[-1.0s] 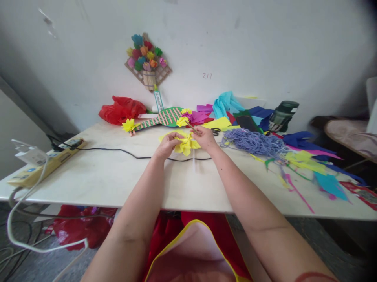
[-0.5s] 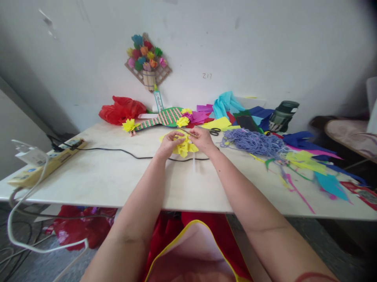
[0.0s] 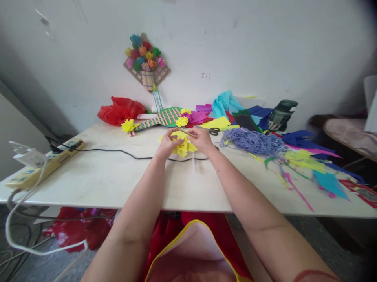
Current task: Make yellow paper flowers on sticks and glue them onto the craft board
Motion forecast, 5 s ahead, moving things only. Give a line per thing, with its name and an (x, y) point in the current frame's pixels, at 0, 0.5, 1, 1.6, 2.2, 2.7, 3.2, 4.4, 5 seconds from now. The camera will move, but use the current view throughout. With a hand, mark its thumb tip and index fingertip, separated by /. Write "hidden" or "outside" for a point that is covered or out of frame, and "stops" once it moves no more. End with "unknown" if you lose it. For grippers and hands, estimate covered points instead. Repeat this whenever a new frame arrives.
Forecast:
left hand: (185, 141)/(179, 131) (184, 140)/(179, 131) (184, 140)/(180, 131) (183, 140)/(178, 134) (183, 139)/(176, 135) (183, 139)/(182, 137) (186, 141)/(185, 141) stops

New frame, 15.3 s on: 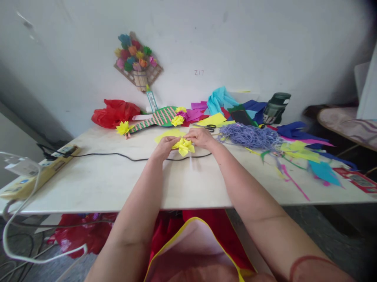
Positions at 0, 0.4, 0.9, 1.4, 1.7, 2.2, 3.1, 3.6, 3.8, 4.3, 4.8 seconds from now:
thin wooden stick: hidden hidden hidden hidden hidden hidden hidden (189, 137) (190, 136) (195, 135) (210, 141)
left hand: (183, 138)/(183, 142) (183, 140)/(182, 143) (183, 139)/(182, 143) (185, 143)/(181, 140) (184, 143)/(181, 139) (182, 144)/(181, 141) (176, 144)/(179, 142) (184, 143)/(181, 139) (183, 142)/(180, 137) (184, 143)/(182, 137) (181, 141)/(179, 135)
right hand: (187, 139)/(182, 138) (187, 140)/(183, 140) (187, 139)/(183, 139) (186, 138)/(183, 139) (186, 138)/(183, 139) (185, 138)/(182, 138) (183, 138)/(181, 140) (186, 137)/(184, 137) (187, 136)/(185, 136) (193, 137)/(191, 137) (215, 132)/(214, 133)

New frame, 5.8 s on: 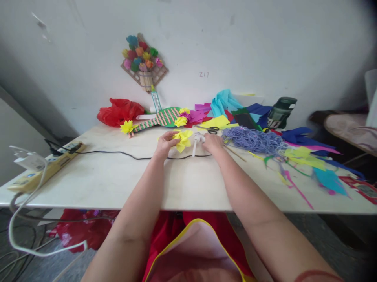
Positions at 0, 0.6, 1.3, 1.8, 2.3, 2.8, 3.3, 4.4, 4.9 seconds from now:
white hot glue gun: (199, 139) (205, 125) (204, 129) (204, 129) (204, 129) (204, 129) (204, 129) hidden (199, 144)

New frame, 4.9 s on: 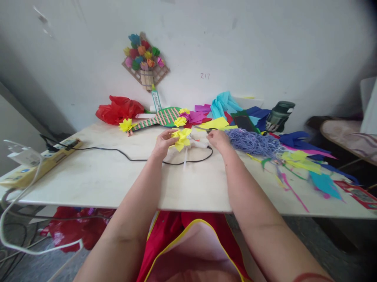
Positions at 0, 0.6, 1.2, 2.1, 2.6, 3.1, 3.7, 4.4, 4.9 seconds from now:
yellow paper flower: (181, 139) (181, 139) (182, 141) (183, 143) (186, 146) stops
left hand: (179, 139)/(177, 132) (179, 139)/(177, 132) (180, 141)/(179, 133) (182, 142)/(181, 135) (183, 144)/(184, 136) (184, 146)/(185, 138) stops
right hand: (207, 137)/(207, 137) (217, 138)/(219, 137) (200, 132)/(203, 136) (199, 134)/(199, 135) (198, 136)/(198, 137) stops

